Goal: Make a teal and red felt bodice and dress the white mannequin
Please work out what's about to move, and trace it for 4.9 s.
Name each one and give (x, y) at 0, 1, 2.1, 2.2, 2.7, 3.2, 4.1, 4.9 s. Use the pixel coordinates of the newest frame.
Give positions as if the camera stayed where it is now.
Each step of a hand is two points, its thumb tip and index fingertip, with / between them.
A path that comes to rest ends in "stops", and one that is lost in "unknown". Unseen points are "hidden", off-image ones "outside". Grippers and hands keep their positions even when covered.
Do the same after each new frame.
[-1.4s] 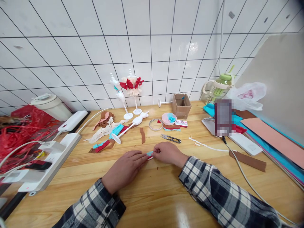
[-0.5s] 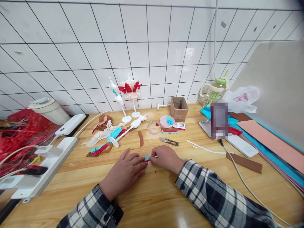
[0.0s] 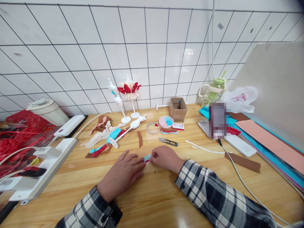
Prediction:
teal and red felt strip: (147, 159) (148, 159) (155, 157) (155, 157) (154, 158) (154, 155) stops
left hand: (142, 173)/(148, 166) (146, 160)/(145, 150) (154, 162)/(152, 162) (155, 162)/(152, 161) (153, 162)/(152, 163) (149, 158)/(149, 159) (147, 154)/(147, 158) (147, 154)/(146, 157)
right hand: (151, 159)/(154, 160) (154, 162)/(156, 162) (160, 162)/(161, 164) (160, 161)/(161, 163) (158, 161)/(159, 163) (156, 167)/(153, 169) (174, 128)/(169, 123) (178, 104)/(177, 98)

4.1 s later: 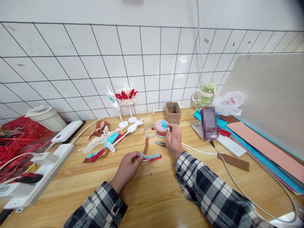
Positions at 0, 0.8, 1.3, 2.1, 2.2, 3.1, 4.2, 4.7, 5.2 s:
small brown cardboard box: (173, 113) (171, 111) (172, 111) (157, 118) (162, 117) (164, 122) (163, 119) stops
right hand: (168, 131)/(165, 126) (172, 109)/(171, 102) (171, 116)/(169, 112) (160, 118)/(158, 112) (164, 118)/(161, 113) (164, 125)/(162, 126) unknown

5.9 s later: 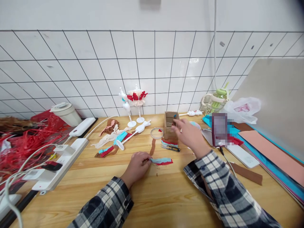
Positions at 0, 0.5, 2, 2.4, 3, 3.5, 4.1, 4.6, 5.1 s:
teal and red felt strip: (161, 161) (160, 163) (165, 161) (167, 161) (167, 161) (169, 159) (164, 160) stops
small brown cardboard box: (171, 125) (179, 126) stops
long thin white tape strip: hidden hidden (208, 158) (191, 149) (192, 150) (191, 149) (207, 157) stops
left hand: (150, 162)/(152, 162) (151, 161)/(152, 163) (157, 175)/(163, 169) (153, 166)/(155, 161) (154, 165)/(154, 161) (161, 180)/(165, 165) (164, 179)/(166, 164) (164, 179)/(167, 164) (166, 177)/(168, 164)
right hand: (177, 128)/(178, 123) (185, 129)/(180, 122) (173, 154)/(172, 149) (193, 149)/(195, 149) (197, 146)/(196, 146) (190, 143)/(190, 144) (170, 160)/(166, 161) (169, 162)/(169, 163) (172, 161)/(169, 160)

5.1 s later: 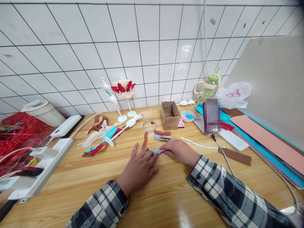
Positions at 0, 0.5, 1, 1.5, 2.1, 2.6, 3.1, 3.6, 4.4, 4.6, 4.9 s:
long thin white tape strip: (199, 146) (199, 146) (199, 146) (199, 146) (199, 146) (199, 146) (185, 139) (185, 139) (182, 151) stops
left hand: (158, 169)/(160, 156) (158, 170)/(159, 156) (156, 169)/(157, 158) (157, 169)/(160, 156) (158, 169)/(161, 155) (158, 170)/(160, 155) (151, 162)/(158, 152) (147, 158)/(152, 147) (154, 164)/(157, 163) (154, 166)/(157, 167) (152, 162)/(154, 165)
right hand: (164, 152)/(162, 152) (166, 153)/(165, 152) (166, 152)/(166, 153) (167, 152)/(167, 153) (170, 151)/(168, 150) (173, 154)/(164, 153) (187, 141)/(186, 139) (190, 140)/(190, 142) (158, 164)/(160, 165) (159, 166)/(160, 167) (159, 175)/(158, 175)

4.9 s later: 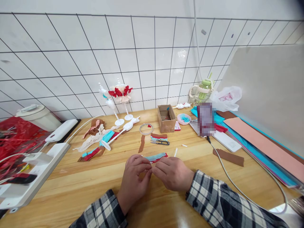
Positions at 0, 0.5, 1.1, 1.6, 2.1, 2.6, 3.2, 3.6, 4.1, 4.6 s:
teal and red felt strip: (156, 158) (155, 158) (153, 159) (154, 159) (153, 160) (146, 161) (152, 161) (150, 162) (150, 159) (148, 160)
short white tape backing piece: hidden hidden hidden hidden (142, 151) (147, 153) (147, 158) (145, 156) (146, 160) (146, 160)
left hand: (148, 166)/(150, 168) (142, 159)/(146, 157) (141, 159)/(146, 158) (143, 160)/(147, 159) (135, 161)/(142, 148) (132, 161)/(147, 152) (148, 165)/(151, 165) (144, 163)/(148, 163) (144, 165)/(148, 167) (145, 164)/(148, 167)
right hand: (155, 178)/(154, 178) (179, 140)/(177, 136) (181, 140)/(182, 136) (184, 138)/(182, 137) (182, 139)/(184, 133) (154, 159)/(150, 160) (153, 160)/(151, 161) (149, 164)/(145, 163) (149, 166)/(146, 169) (149, 165)/(146, 165)

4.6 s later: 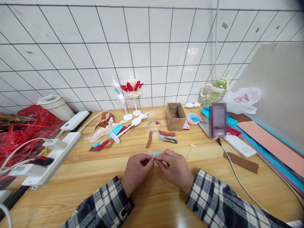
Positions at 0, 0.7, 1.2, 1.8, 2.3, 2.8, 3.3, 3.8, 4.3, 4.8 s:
teal and red felt strip: (156, 155) (158, 155) (160, 155) (159, 157) (162, 156) (157, 158) (160, 154) (167, 153) stops
short white tape backing piece: (154, 156) hidden hidden (173, 114) (177, 117) hidden hidden hidden hidden hidden
left hand: (153, 160)/(156, 163) (149, 157)/(148, 160) (147, 155)/(144, 158) (148, 156)/(145, 159) (150, 158)/(147, 161) (151, 160)/(149, 161) (155, 160)/(157, 160) (166, 170)/(168, 158) (167, 170)/(170, 154) (169, 169)/(172, 157)
right hand: (158, 161)/(154, 160) (164, 151)/(166, 153) (165, 141)/(163, 136) (177, 115)/(174, 115) (181, 113)/(179, 112) (154, 164)/(149, 152) (168, 151)/(165, 154) (173, 153)/(172, 154) stops

